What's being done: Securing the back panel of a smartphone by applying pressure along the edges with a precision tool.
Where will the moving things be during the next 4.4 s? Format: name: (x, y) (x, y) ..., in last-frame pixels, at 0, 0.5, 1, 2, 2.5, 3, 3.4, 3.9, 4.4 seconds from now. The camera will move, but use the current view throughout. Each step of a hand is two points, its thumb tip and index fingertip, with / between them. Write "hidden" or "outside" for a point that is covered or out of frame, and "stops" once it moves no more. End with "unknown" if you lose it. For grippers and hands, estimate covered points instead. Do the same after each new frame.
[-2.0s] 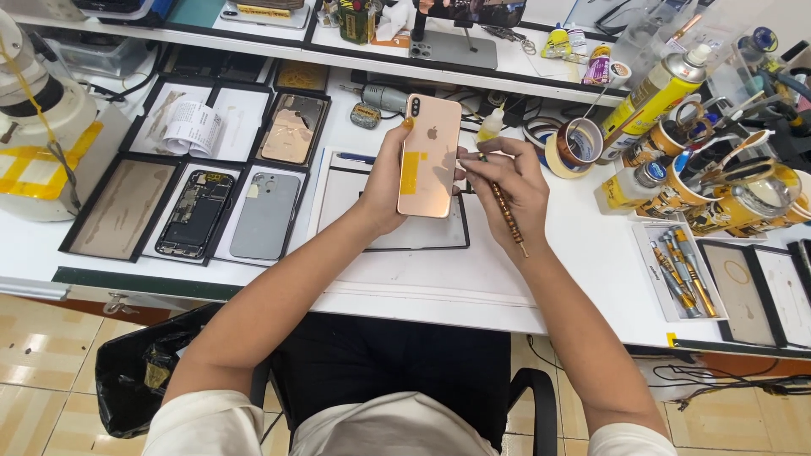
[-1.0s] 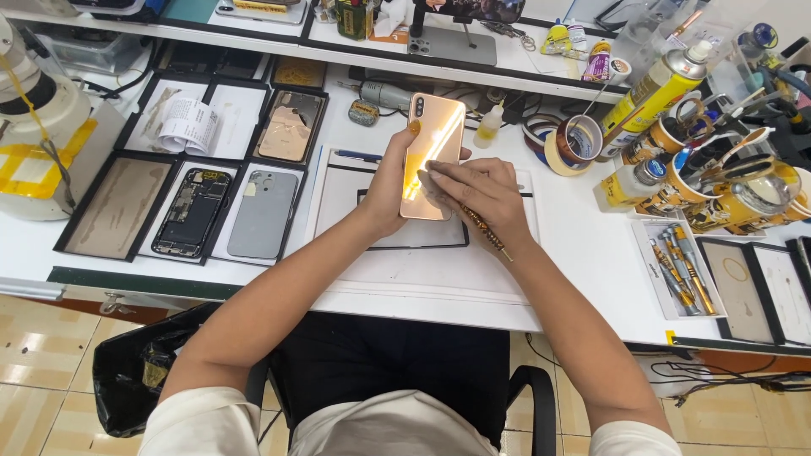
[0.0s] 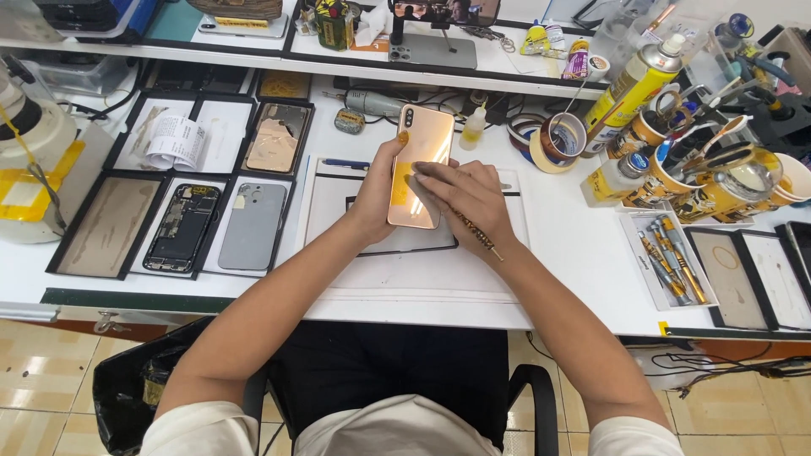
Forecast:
gold iPhone with yellow tape: (421, 166) (427, 173) (428, 173) (415, 164) (401, 156) (403, 157) (408, 162) (411, 161) (420, 172)
gold and black precision tool: (468, 225) (493, 217) (479, 226) (468, 226) (453, 239) (446, 245) (451, 247) (454, 247) (485, 232)
left hand: (407, 133)/(442, 142) (422, 147)/(443, 159) (422, 152)/(436, 161) (398, 132)/(437, 138) (368, 122)/(421, 126) (367, 123)/(423, 129) (380, 127)/(430, 135) (384, 126)/(433, 134) (430, 153)/(437, 152)
right hand: (432, 188)/(416, 179) (457, 175)/(445, 161) (437, 188)/(423, 179) (425, 191)/(412, 181) (408, 213)/(399, 207) (405, 213)/(398, 207) (410, 212)/(401, 207) (413, 209)/(397, 206) (445, 183)/(434, 174)

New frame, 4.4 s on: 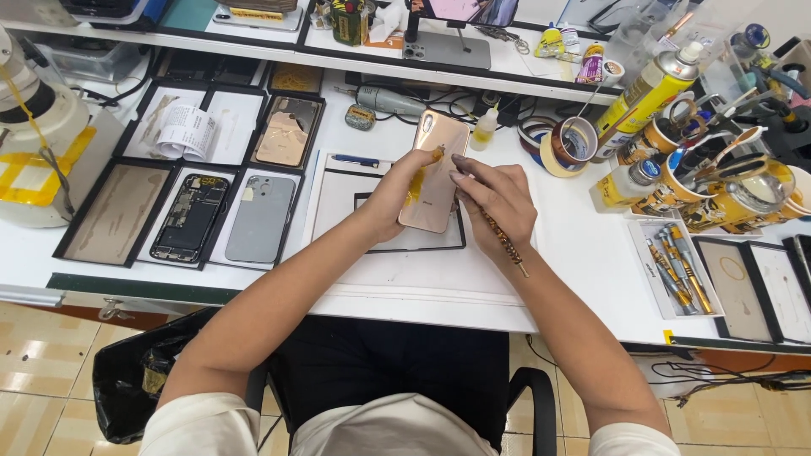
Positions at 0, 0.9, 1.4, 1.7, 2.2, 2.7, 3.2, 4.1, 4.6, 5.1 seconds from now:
gold iPhone with yellow tape: (433, 171) (427, 161) (427, 162) (422, 158) (418, 152) (417, 154) (420, 156) stops
gold and black precision tool: (499, 234) (479, 237) (480, 236) (484, 236) (469, 238) (464, 245) (459, 245) (465, 239) (474, 232) (480, 224)
left hand: (446, 153)/(450, 152) (439, 150)/(446, 142) (436, 148)/(446, 146) (421, 131)/(445, 138) (396, 124)/(440, 127) (398, 124)/(441, 130) (400, 125)/(443, 132) (403, 129)/(441, 134) stops
right hand: (461, 184)/(450, 174) (442, 194)/(431, 188) (439, 194)/(429, 191) (439, 200)/(429, 191) (425, 212)/(412, 201) (420, 210)/(409, 203) (420, 211)/(408, 203) (423, 207)/(412, 199) (428, 210)/(418, 198) (428, 209)/(420, 193)

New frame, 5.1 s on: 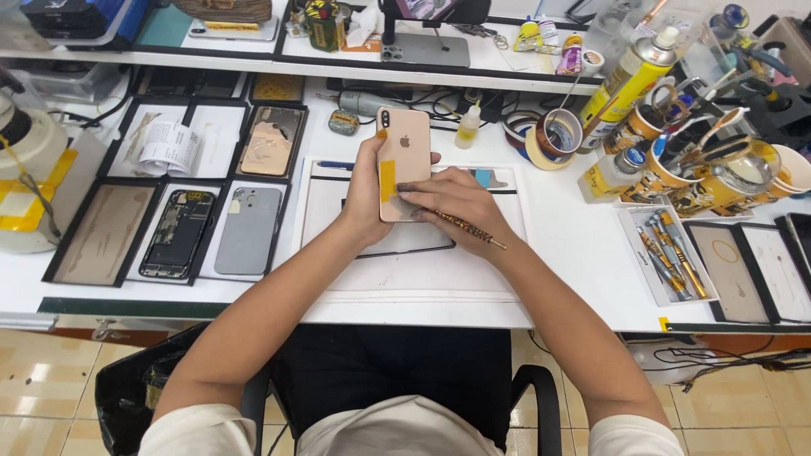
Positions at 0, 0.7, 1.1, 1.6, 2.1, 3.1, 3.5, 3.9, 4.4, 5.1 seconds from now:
gold and black precision tool: (463, 224) (449, 242) (448, 241) (452, 238) (448, 244) (478, 237) (469, 239) (463, 239) (447, 250) (440, 255)
left hand: (382, 137)/(423, 136) (372, 128)/(416, 130) (376, 132)/(421, 133) (372, 130)/(419, 134) (374, 132)/(419, 136) (410, 150)/(431, 159) (417, 157)/(429, 158) (398, 140)/(428, 147) (362, 128)/(422, 136) (361, 128)/(423, 137)
right hand: (410, 212)/(400, 197) (403, 216)/(390, 205) (403, 214)/(389, 204) (403, 217)/(391, 205) (401, 212)/(390, 204) (431, 192)/(423, 181) (424, 197)/(413, 186) (414, 208)/(402, 201) (396, 221)/(384, 214) (396, 219)/(385, 211)

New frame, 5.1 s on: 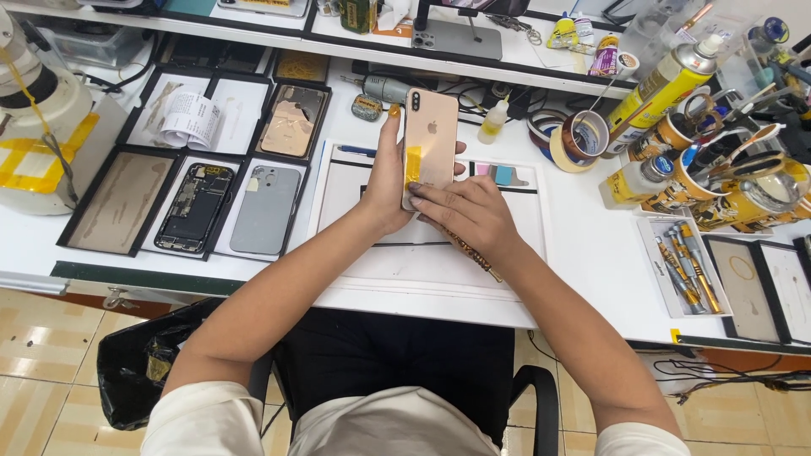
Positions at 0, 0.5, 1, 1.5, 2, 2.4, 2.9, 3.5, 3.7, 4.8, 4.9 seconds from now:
gold iPhone with yellow tape: (430, 149) (435, 153) (431, 150) (433, 152) (436, 155) (437, 155) (440, 162) (442, 163) (441, 160) (432, 148) (431, 149)
gold and black precision tool: (465, 248) (481, 240) (474, 241) (466, 250) (466, 252) (473, 249) (505, 226) (510, 225) (499, 227) (478, 237) (477, 238)
left hand: (394, 113)/(454, 127) (399, 121)/(459, 138) (396, 115)/(454, 127) (399, 116)/(455, 131) (407, 117)/(458, 135) (406, 117)/(460, 137) (427, 130)/(462, 145) (446, 149)/(458, 153) (448, 155)/(454, 150) (411, 125)/(457, 133) (408, 120)/(456, 127)
right hand: (422, 209)/(412, 200) (431, 205)/(421, 196) (423, 213)/(413, 202) (422, 215)/(412, 205) (426, 215)/(414, 204) (428, 208)/(416, 200) (450, 192)/(443, 178) (463, 180)/(456, 167) (456, 185)/(448, 172) (431, 204)/(419, 192) (431, 202)/(420, 193)

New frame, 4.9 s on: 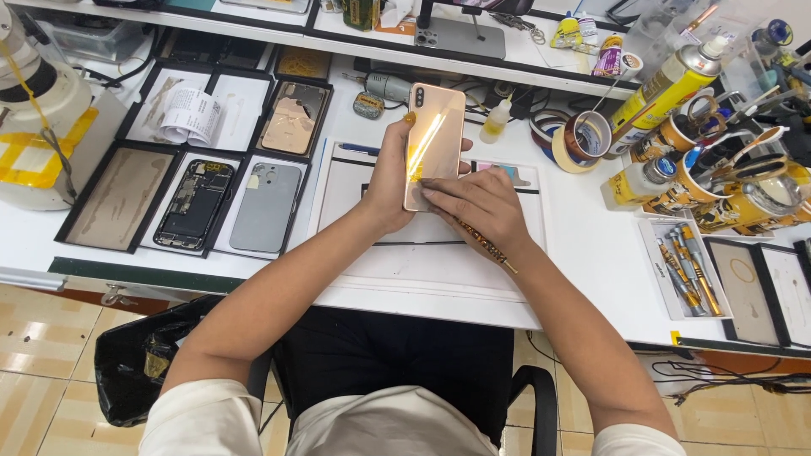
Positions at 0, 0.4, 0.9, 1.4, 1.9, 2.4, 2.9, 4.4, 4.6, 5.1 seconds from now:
gold iPhone with yellow tape: (435, 148) (434, 148) (437, 155) (443, 163) (412, 167) (378, 171) (431, 148) (434, 151) (438, 158) (441, 161)
gold and black precision tool: (480, 238) (473, 240) (477, 245) (511, 227) (474, 229) (442, 230) (479, 241) (477, 236) (479, 236) (478, 244)
left hand: (412, 119)/(459, 127) (411, 117)/(461, 130) (419, 123)/(464, 141) (443, 138)/(462, 150) (414, 158)/(426, 161) (378, 157)/(400, 153) (413, 121)/(455, 129) (411, 119)/(459, 131) (417, 123)/(463, 138) (421, 128)/(465, 144)
right hand: (434, 202)/(423, 193) (430, 198)/(419, 190) (433, 200)/(422, 194) (464, 180)/(458, 168) (425, 190)/(415, 178) (387, 209)/(376, 202) (429, 209)/(414, 201) (434, 204)/(425, 199) stops

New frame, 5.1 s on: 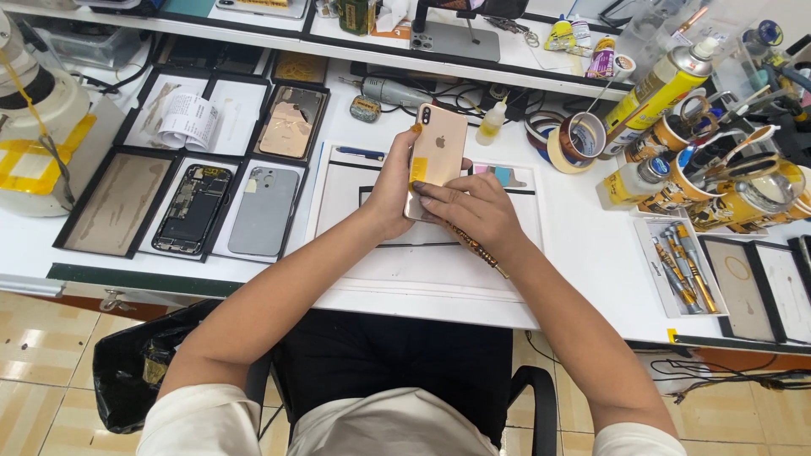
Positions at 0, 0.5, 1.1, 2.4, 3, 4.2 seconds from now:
gold and black precision tool: (474, 246) (480, 250) (522, 230) (487, 238) (478, 231) (504, 223)
left hand: (416, 132)/(460, 147) (424, 128)/(466, 147) (447, 141)/(462, 159) (425, 129)/(454, 136) (421, 132)/(456, 141) (446, 160)/(456, 160)
right hand: (431, 205)/(425, 201) (428, 211)/(419, 208) (469, 182)/(462, 174) (430, 206)/(415, 201) (426, 206)/(416, 189) (456, 183)/(446, 173)

